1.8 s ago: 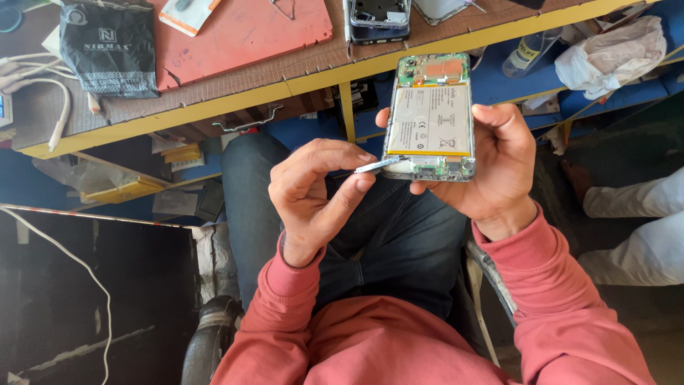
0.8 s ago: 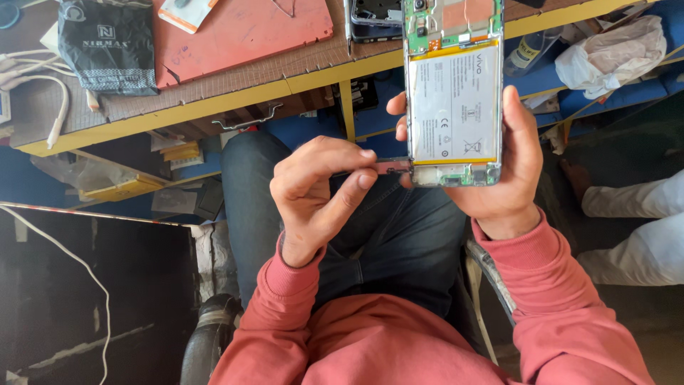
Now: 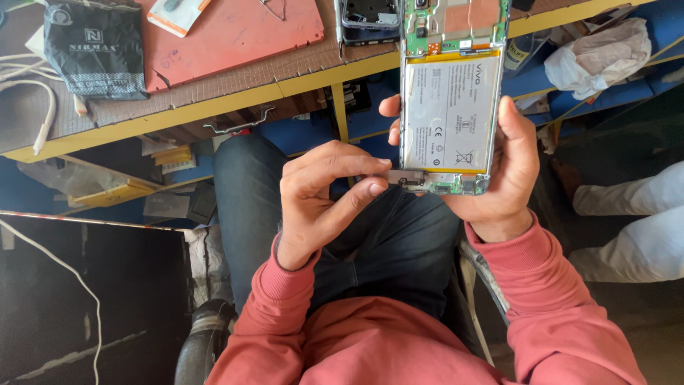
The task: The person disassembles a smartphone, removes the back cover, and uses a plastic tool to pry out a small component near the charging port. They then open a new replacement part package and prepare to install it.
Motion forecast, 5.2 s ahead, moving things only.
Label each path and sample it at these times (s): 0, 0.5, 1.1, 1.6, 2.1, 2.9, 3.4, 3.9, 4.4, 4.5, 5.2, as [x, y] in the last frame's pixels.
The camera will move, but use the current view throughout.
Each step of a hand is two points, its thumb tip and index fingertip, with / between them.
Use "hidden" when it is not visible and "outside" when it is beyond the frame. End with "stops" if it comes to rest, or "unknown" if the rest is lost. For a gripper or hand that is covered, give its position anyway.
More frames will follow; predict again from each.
opened smartphone with exposed battery: [452, 93] [452, 92] [457, 88] [457, 86] [455, 85] [452, 85] [443, 83] [423, 102] [426, 103] [426, 104] [442, 78]
small black and silver speaker module: [401, 178] [401, 177] [403, 172] [404, 172] [403, 174] [406, 171] [403, 164] [365, 133] [368, 138] [367, 139] [390, 172]
left hand: [384, 182]/[380, 164] [386, 186]/[379, 163] [382, 186]/[381, 157] [382, 186]/[381, 160] [383, 188]/[379, 162] [383, 179]/[393, 166] [382, 174]/[380, 159] [354, 152]/[347, 136] [350, 156]/[350, 143] [349, 156]/[349, 143] [369, 178]/[370, 151]
right hand: [520, 96]/[427, 82] [520, 97]/[428, 80] [524, 93]/[433, 77] [522, 93]/[432, 79] [520, 94]/[430, 77] [515, 92]/[428, 73] [504, 85]/[419, 69] [485, 81]/[405, 87] [491, 85]/[407, 89] [492, 84]/[406, 87] [507, 82]/[419, 66]

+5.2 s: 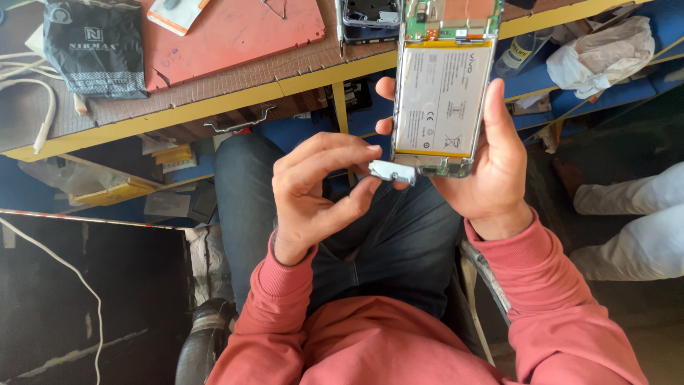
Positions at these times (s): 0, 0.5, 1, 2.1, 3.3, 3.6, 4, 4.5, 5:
opened smartphone with exposed battery: [445, 78] [445, 83] [440, 84] [440, 85] [436, 88] [435, 88] [435, 94] stops
small black and silver speaker module: [392, 172] [403, 170] [404, 170] [408, 173] [409, 176] [409, 175] [408, 178] [403, 181] [406, 184]
left hand: [371, 178]/[372, 151] [379, 176]/[388, 155] [378, 178]/[379, 157] [386, 181]/[380, 150] [383, 187]/[385, 173] [387, 187]/[387, 176] [387, 189]/[386, 177] [381, 188]/[380, 177] [380, 193]/[385, 180]
right hand: [509, 81]/[421, 65] [514, 94]/[421, 71] [442, 170]/[425, 65] [444, 174]/[423, 70] [457, 182]/[425, 64] [454, 179]/[425, 63] [455, 178]/[439, 52] [422, 201]/[443, 57] [421, 200]/[444, 56]

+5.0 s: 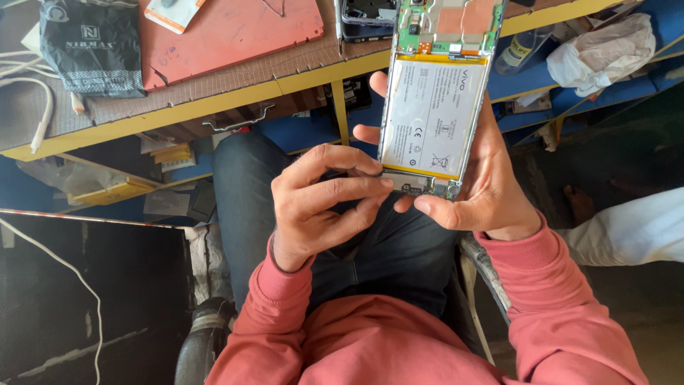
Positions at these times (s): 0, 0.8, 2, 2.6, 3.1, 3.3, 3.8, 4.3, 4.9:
opened smartphone with exposed battery: [437, 94] [425, 95] [404, 105] [410, 100] [413, 97] [414, 96] [422, 93] stops
small black and silver speaker module: [405, 183] [402, 186] [395, 165] [399, 172] stops
left hand: [379, 192]/[383, 179] [379, 189]/[380, 176] [375, 171]/[373, 149] [375, 176]/[374, 155] [378, 176]/[372, 158] [377, 178]/[371, 164] [382, 183]/[379, 172] stops
right hand: [419, 199]/[443, 54] [447, 201]/[434, 51] [445, 178]/[395, 73] [446, 195]/[406, 65] [441, 197]/[414, 59] [442, 195]/[414, 58] [446, 195]/[424, 50] [437, 191]/[428, 50] [424, 184]/[432, 48]

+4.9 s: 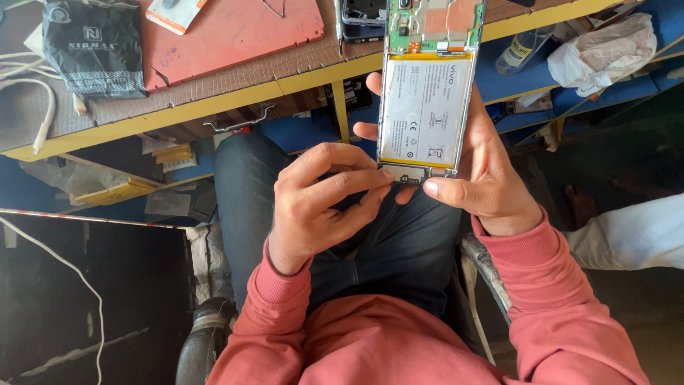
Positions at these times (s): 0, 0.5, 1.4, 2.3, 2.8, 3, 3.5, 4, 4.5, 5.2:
small black and silver speaker module: [403, 174] [404, 171] [406, 170] [404, 161] [391, 154] [393, 159] [399, 164] [400, 155] [404, 156] [400, 164]
left hand: [386, 186]/[386, 172] [384, 177]/[378, 163] [391, 178]/[386, 161] [390, 177]/[382, 148] [366, 150]/[364, 148] [367, 158]/[366, 153] [376, 168]/[371, 155] [379, 171]/[374, 151] [378, 171]/[377, 155] [373, 169]/[376, 165]
right hand: [427, 184]/[436, 46] [426, 181]/[436, 45] [424, 182]/[439, 47] [426, 160]/[424, 46] [426, 158]/[422, 48] [427, 161]/[423, 47] [424, 161]/[424, 46] [425, 161]/[423, 48] [426, 161]/[425, 45] [421, 169]/[427, 39]

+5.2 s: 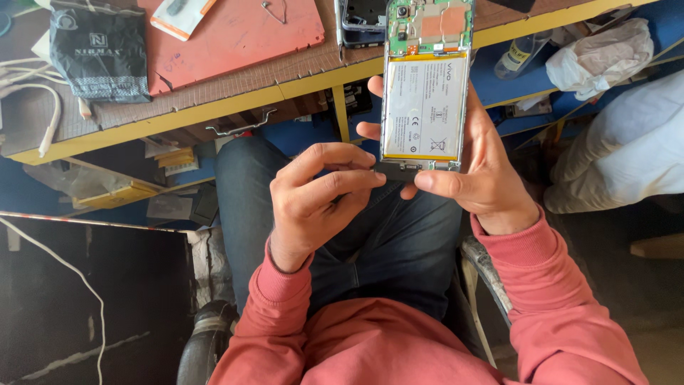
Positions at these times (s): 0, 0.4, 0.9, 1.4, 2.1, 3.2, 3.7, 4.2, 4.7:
opened smartphone with exposed battery: [425, 87] [433, 84] [452, 84] [539, 108] [505, 131] [508, 143] stops
small black and silver speaker module: [398, 172] [398, 167] [406, 170] [471, 189] [455, 207] [461, 230] [461, 231] [449, 225] [458, 231]
left hand: [372, 177]/[375, 173] [386, 181]/[377, 145] [386, 179]/[379, 151] [447, 194]/[452, 161] [433, 219]/[433, 186] [438, 236]/[433, 206] [440, 236]/[433, 207] [438, 237]/[434, 207] [434, 233]/[430, 205]
right hand: [418, 177]/[423, 52] [419, 171]/[429, 46] [437, 181]/[465, 52] [502, 207]/[554, 64] [489, 226]/[514, 101] [506, 252]/[517, 113] [512, 254]/[518, 114] unknown

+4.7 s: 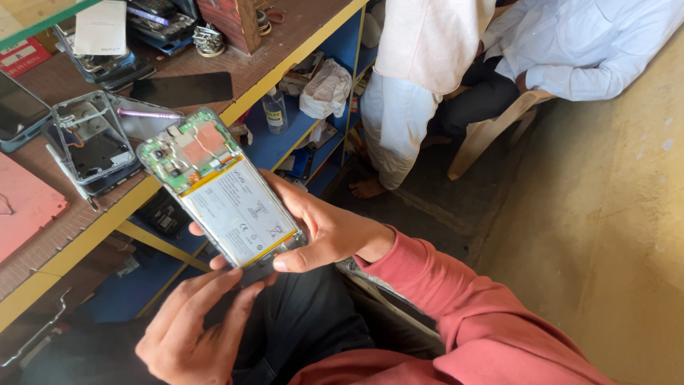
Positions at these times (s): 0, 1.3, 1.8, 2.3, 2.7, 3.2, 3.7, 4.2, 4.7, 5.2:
opened smartphone with exposed battery: [220, 192] [198, 179] [194, 182] [193, 184] [211, 148] [217, 138] [163, 173] [173, 175] [164, 171] [160, 175]
small black and silver speaker module: [256, 272] [228, 261] [221, 263] [221, 264] [219, 226] [221, 211] [189, 253] [185, 238] [183, 241] [181, 252]
left hand: [256, 284]/[229, 268] [228, 284]/[198, 258] [216, 280]/[186, 256] [219, 279]/[197, 260] [211, 319]/[166, 276] [240, 305]/[200, 257] [193, 266]/[159, 246] [180, 267]/[143, 245] [180, 266]/[156, 248] [182, 272]/[154, 255]
right hand: [280, 267]/[224, 174] [250, 259]/[203, 158] [249, 261]/[205, 168] [250, 263]/[208, 173] [242, 229]/[219, 130] [243, 212]/[211, 119] [207, 247]/[156, 154] [212, 226]/[158, 176] [207, 230]/[159, 173] [197, 243]/[145, 168]

